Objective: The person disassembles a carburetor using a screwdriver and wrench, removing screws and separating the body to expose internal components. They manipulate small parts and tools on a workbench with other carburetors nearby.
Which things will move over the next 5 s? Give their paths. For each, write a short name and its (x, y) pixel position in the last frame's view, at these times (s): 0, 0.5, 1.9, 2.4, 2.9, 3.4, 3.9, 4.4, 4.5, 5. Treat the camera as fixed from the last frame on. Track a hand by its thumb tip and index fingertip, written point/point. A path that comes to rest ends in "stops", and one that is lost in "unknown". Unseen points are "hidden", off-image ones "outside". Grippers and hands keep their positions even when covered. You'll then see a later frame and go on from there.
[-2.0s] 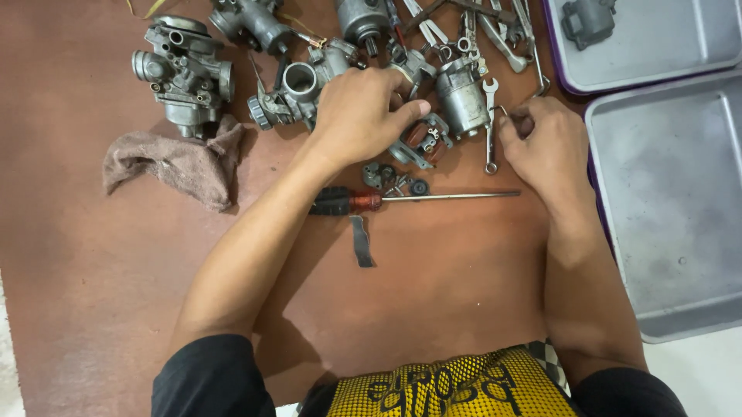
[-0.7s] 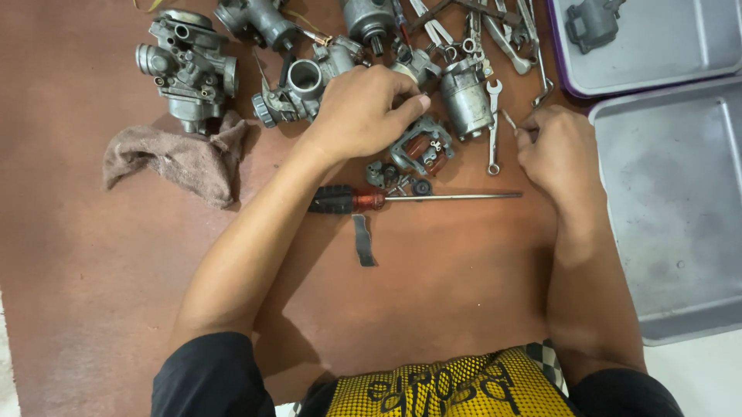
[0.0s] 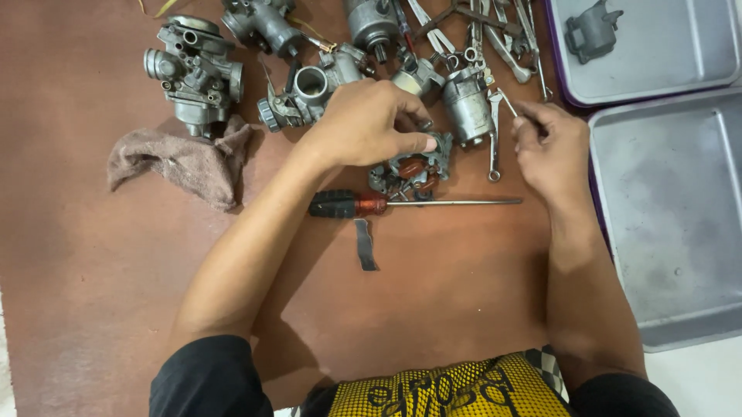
thin metal needle: (508, 103) (508, 122) (505, 110) stops
clear tester screwdriver with red cap: (402, 20) (402, 20) (558, 21) (533, 91) (477, 170) (481, 170) (491, 157) (489, 164) (503, 156) (519, 134)
left hand: (430, 148)/(421, 123) (432, 147)/(421, 124) (437, 149)/(425, 125) (440, 145)/(426, 124) (438, 123)/(415, 120) stops
right hand: (520, 120)/(518, 103) (507, 125)/(507, 111) (570, 25)/(553, 26) (515, 129)/(511, 116) (440, 190)/(461, 163) (444, 182)/(459, 161) (460, 160)/(460, 151) (463, 167)/(477, 140) (463, 170)/(485, 136) (494, 148)/(497, 131)

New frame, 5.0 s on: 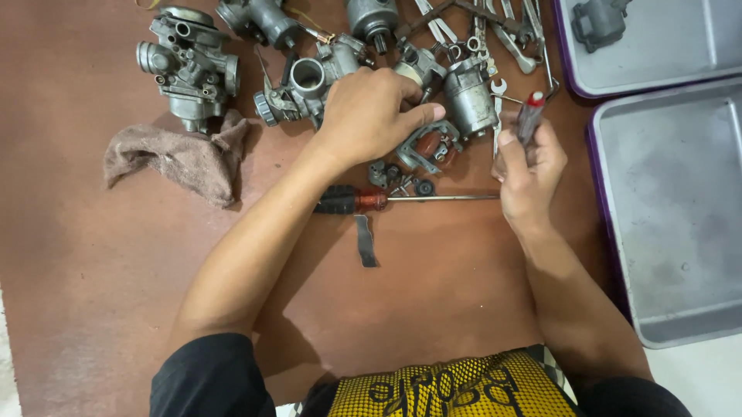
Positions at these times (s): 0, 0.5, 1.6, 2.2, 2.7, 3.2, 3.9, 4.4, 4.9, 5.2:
open carburetor body with red-brown floats: (428, 145) (428, 146) (423, 144) (427, 157) (427, 159) (425, 160) (428, 164) (449, 164) (457, 161) (457, 162)
clear tester screwdriver with red cap: (526, 124) (510, 139) (473, 156) (557, 97) (554, 114) (549, 121) (535, 128) (554, 143) (564, 150) (564, 153)
carburetor with round bore and ribbed cap: (306, 85) (306, 85) (306, 85) (306, 85) (313, 86) (312, 88) (315, 99) (332, 114) stops
left hand: (440, 114)/(412, 115) (441, 115)/(410, 115) (437, 114)/(407, 114) (451, 135)/(425, 119) (454, 142)/(427, 122) (454, 143)/(427, 126) (458, 147)/(432, 131) (484, 142)/(461, 136) (488, 141)/(469, 133) (489, 142)/(470, 133)
right hand: (500, 139)/(503, 120) (491, 150)/(496, 128) (454, 151)/(460, 140) (528, 117)/(509, 103) (504, 133)/(500, 116) (493, 138)/(492, 124) (482, 145)/(483, 137) (502, 153)/(504, 145) (513, 156)/(514, 149) (511, 158)/(514, 150)

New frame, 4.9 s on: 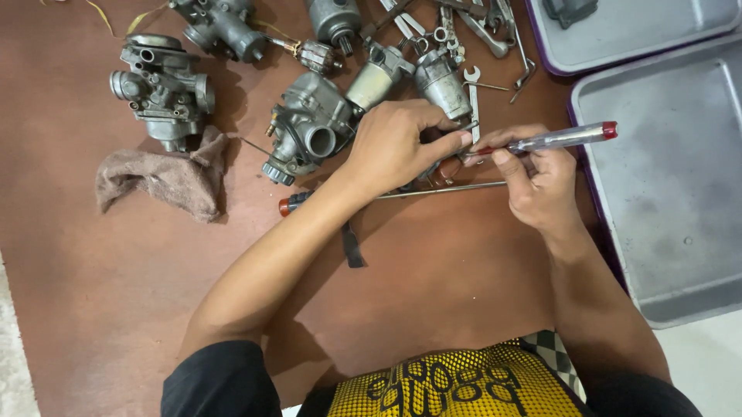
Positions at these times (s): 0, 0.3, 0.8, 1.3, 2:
clear tester screwdriver with red cap: (550, 140) (549, 143) (543, 151) (547, 152) (544, 157)

